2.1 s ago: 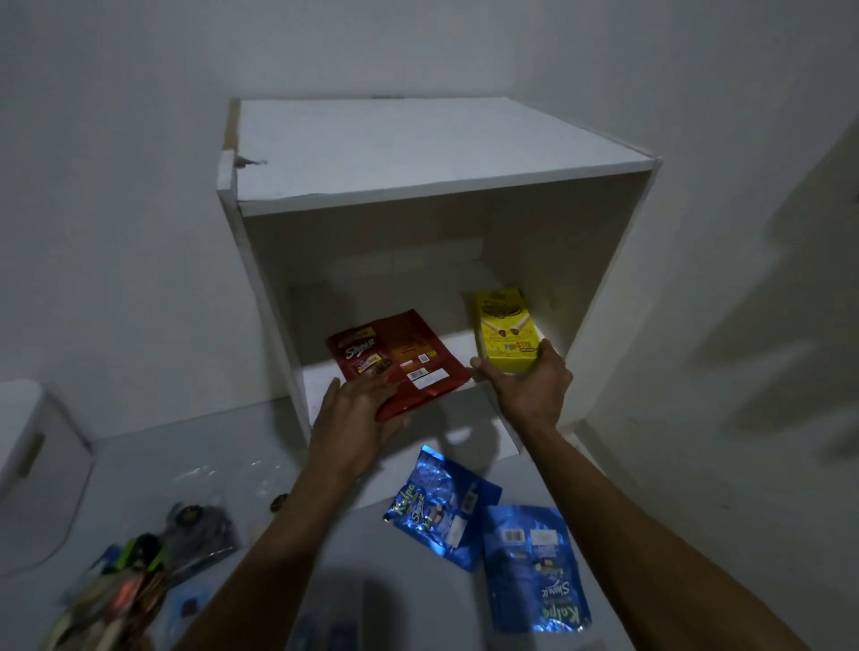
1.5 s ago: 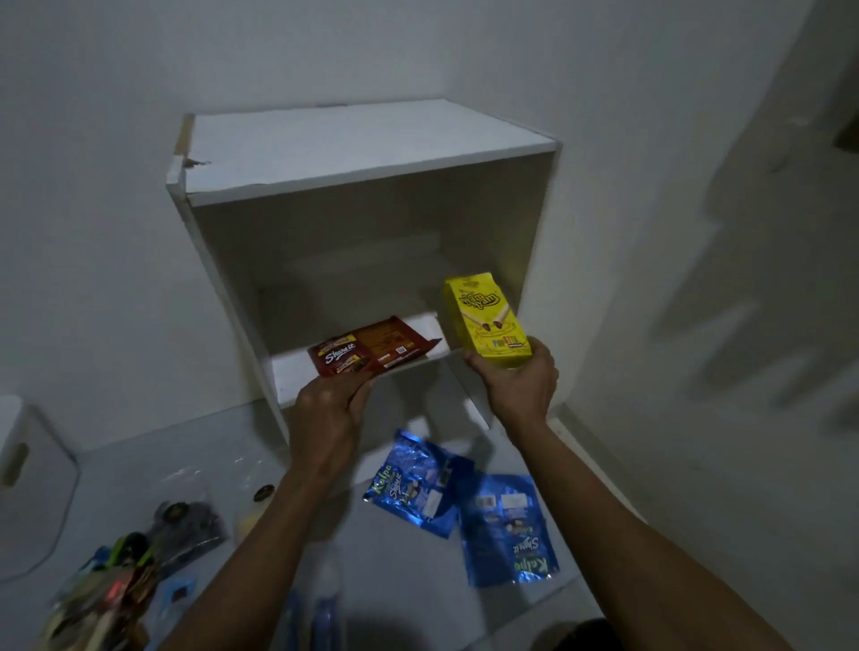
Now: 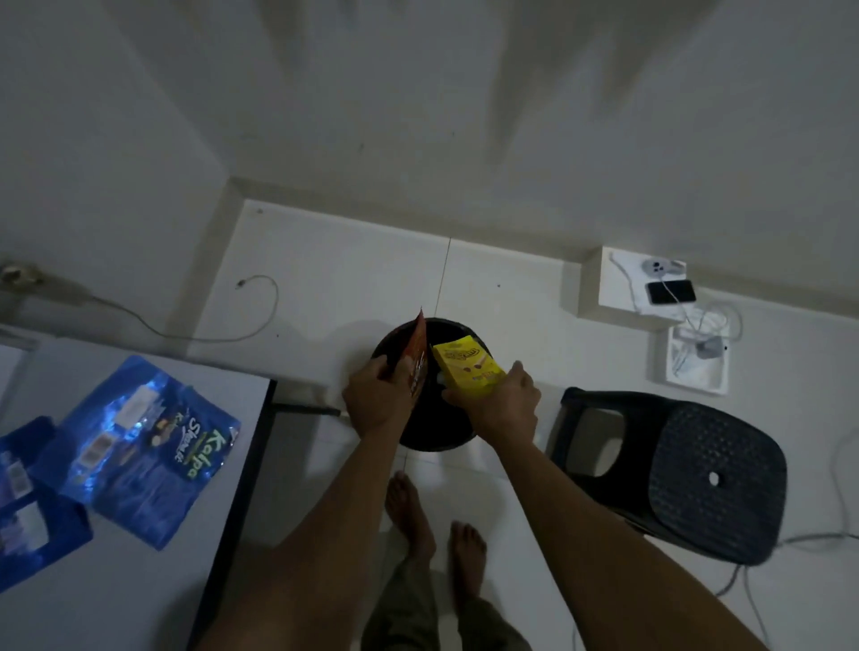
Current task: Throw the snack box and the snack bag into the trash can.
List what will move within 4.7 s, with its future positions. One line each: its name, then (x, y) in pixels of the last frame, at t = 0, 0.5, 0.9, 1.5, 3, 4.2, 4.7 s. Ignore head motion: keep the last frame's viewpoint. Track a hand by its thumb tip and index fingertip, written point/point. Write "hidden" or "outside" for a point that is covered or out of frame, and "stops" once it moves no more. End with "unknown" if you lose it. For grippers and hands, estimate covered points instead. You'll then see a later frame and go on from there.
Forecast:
red snack bag: (416, 352) (436, 385) stops
yellow snack box: (468, 368) (450, 407) (450, 407) (450, 407) (450, 407) hidden hidden
blue foil snack bag: (32, 507) (32, 507) (32, 507) (32, 507) (32, 508) (404, 372) hidden
blue foil snack bag: (138, 448) (138, 448) (138, 448) (159, 443) (269, 385) (463, 342) (440, 382)
left hand: (407, 357)/(394, 363) (392, 354)/(358, 347) (275, 515)/(236, 502) outside outside (383, 382)/(385, 384) (404, 364)/(385, 365)
right hand: (444, 391)/(512, 368) (459, 353)/(514, 324) (415, 394)/(434, 354) (72, 511)/(109, 441) (121, 385)/(146, 384) (504, 339)/(497, 355) (476, 347)/(485, 342)

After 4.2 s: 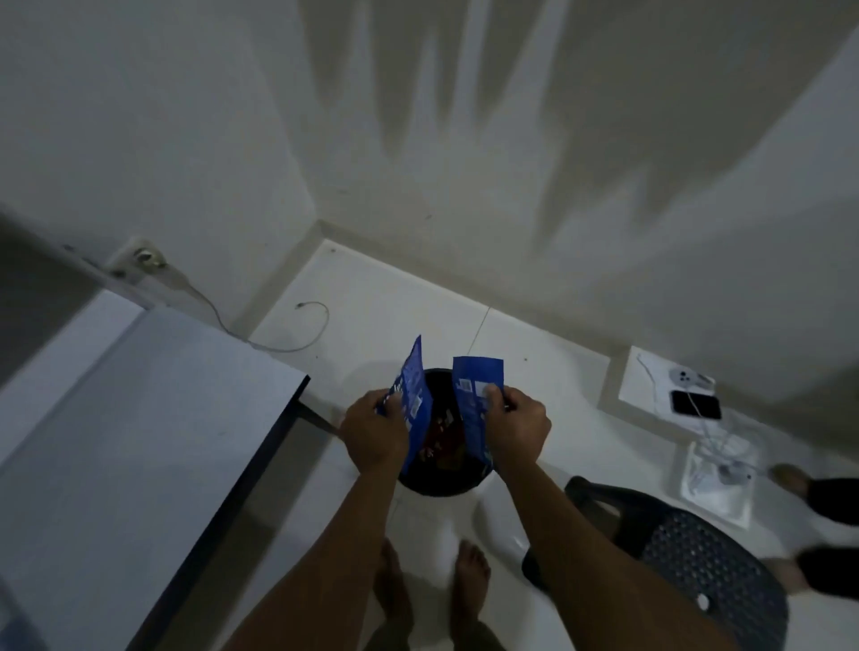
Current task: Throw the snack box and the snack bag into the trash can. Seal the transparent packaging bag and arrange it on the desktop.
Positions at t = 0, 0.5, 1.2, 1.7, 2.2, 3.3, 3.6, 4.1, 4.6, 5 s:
blue foil snack bag: (476, 399) (448, 434) (448, 434) hidden hidden hidden hidden hidden hidden hidden
left hand: (392, 395)/(393, 398) (413, 387)/(398, 385) (219, 471)/(199, 467) outside outside outside outside unknown
right hand: (499, 386)/(491, 399) (475, 388)/(486, 389) (302, 401)/(314, 387) outside outside outside outside unknown

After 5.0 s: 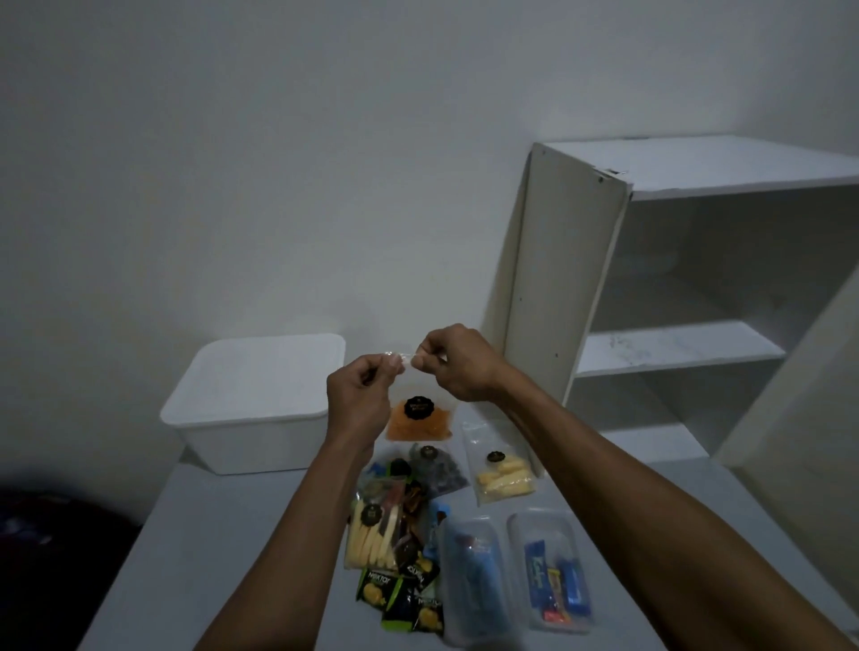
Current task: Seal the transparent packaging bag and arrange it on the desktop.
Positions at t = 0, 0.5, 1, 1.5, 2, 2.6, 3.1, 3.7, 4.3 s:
clear zip bag of orange snacks: (419, 403) (416, 403) (435, 392) (443, 386) (441, 386) (428, 414) (409, 429) (410, 435) (393, 434)
left hand: (395, 357)/(401, 361) (394, 351)/(400, 357) (406, 344)/(411, 349) (411, 335)/(417, 341) (407, 337)/(411, 340) (421, 350)/(420, 368) (413, 373)/(417, 381) (403, 391)/(411, 403) (366, 389)/(367, 392)
right hand: (417, 356)/(421, 366) (422, 353)/(427, 362) (448, 345)/(455, 350) (464, 332)/(464, 338) (462, 320)/(454, 341) (428, 366)/(430, 383) (422, 381)/(424, 398) (419, 400)/(419, 415) (421, 399)/(422, 402)

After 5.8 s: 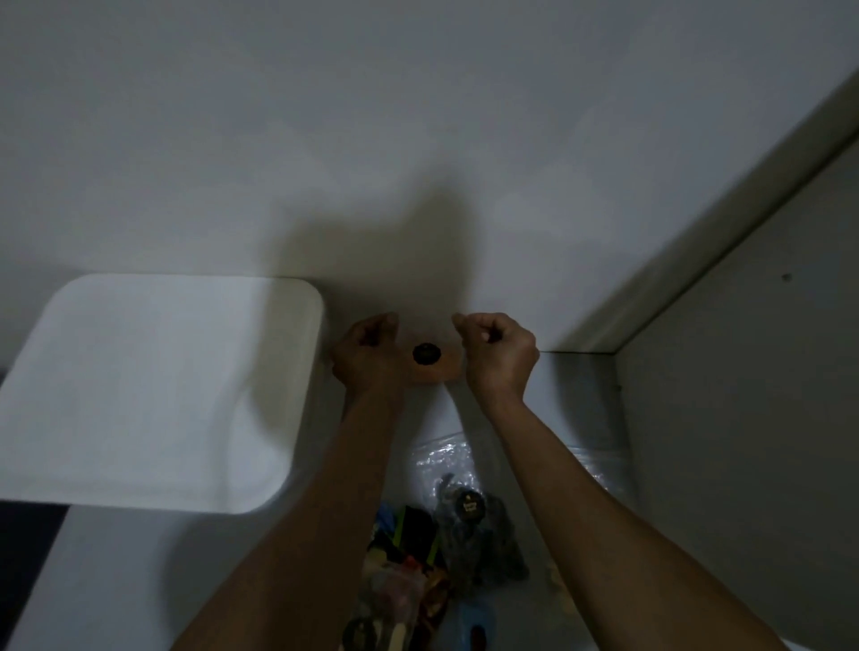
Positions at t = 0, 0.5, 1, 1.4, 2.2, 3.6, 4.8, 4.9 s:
left hand: (393, 319)/(391, 319) (394, 356)/(393, 358) (349, 611)/(326, 583) (333, 643)/(335, 641) outside unknown
right hand: (458, 317)/(464, 325) (456, 369)/(474, 367) (399, 629)/(418, 579) (390, 629)/(394, 621) outside outside unknown

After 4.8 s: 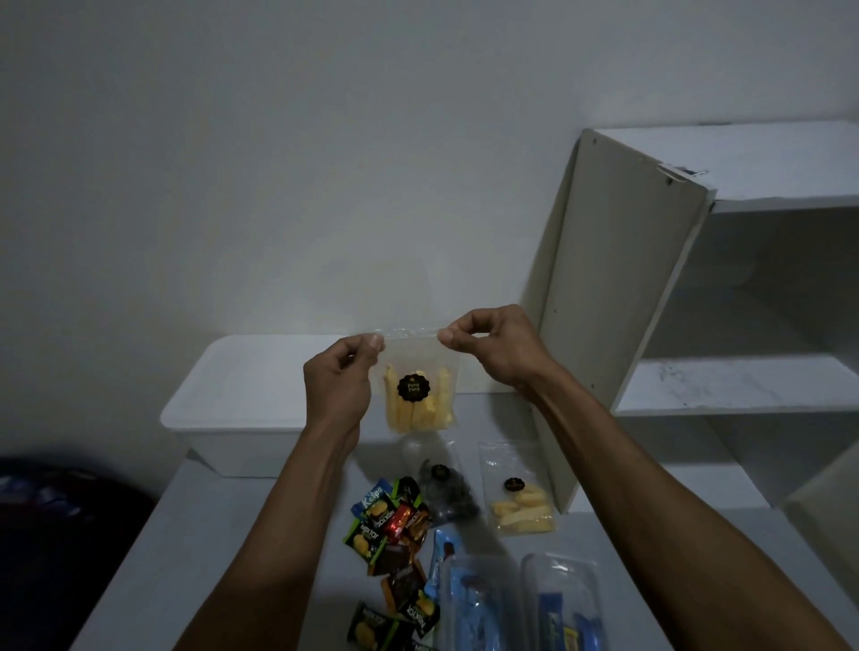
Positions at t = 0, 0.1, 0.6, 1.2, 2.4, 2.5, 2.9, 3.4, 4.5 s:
clear zip bag of yellow sticks: (417, 384) (415, 379) (421, 388) (423, 393) (408, 396) (410, 383) (397, 415) (396, 424) (475, 388)
left hand: (376, 337)/(379, 338) (373, 334)/(378, 337) (399, 343)/(404, 344) (406, 334)/(403, 354) (405, 367)/(414, 375) (404, 368)/(414, 373) (381, 361)/(380, 349) (366, 383)/(368, 384) (459, 362)/(458, 362)
right hand: (439, 332)/(446, 340) (440, 331)/(446, 340) (425, 338)/(428, 351) (422, 345)/(427, 360) (425, 368)/(423, 383) (426, 371)/(421, 386) (421, 381)/(433, 398) (428, 392)/(429, 400) (498, 361)/(499, 367)

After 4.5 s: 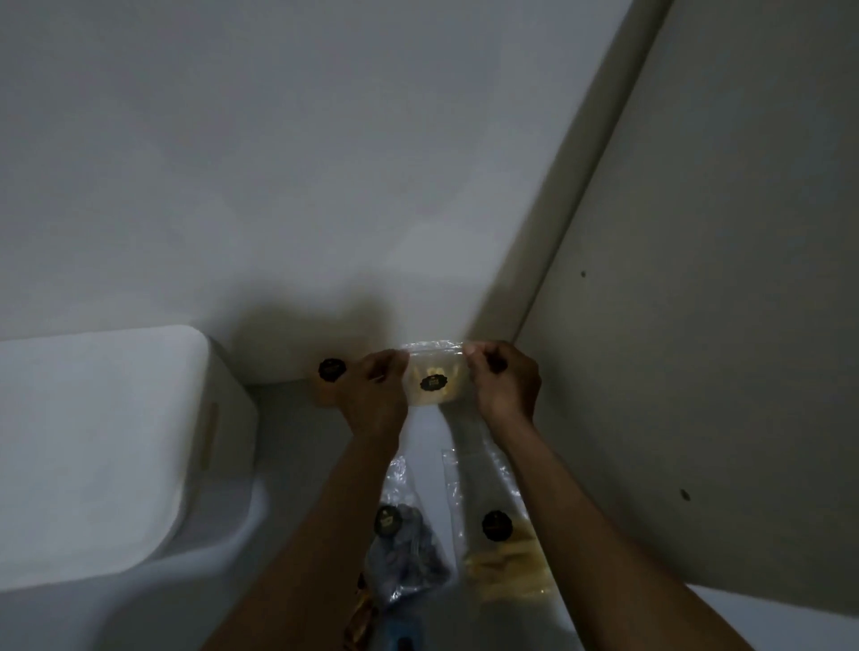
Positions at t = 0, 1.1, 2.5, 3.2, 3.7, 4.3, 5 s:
clear zip bag of dark snacks: (401, 534) (401, 534) outside hidden outside outside outside
left hand: (404, 355)/(401, 354) (355, 481)/(322, 480) outside unknown
right hand: (470, 345)/(471, 356) (410, 478)/(415, 458) outside unknown

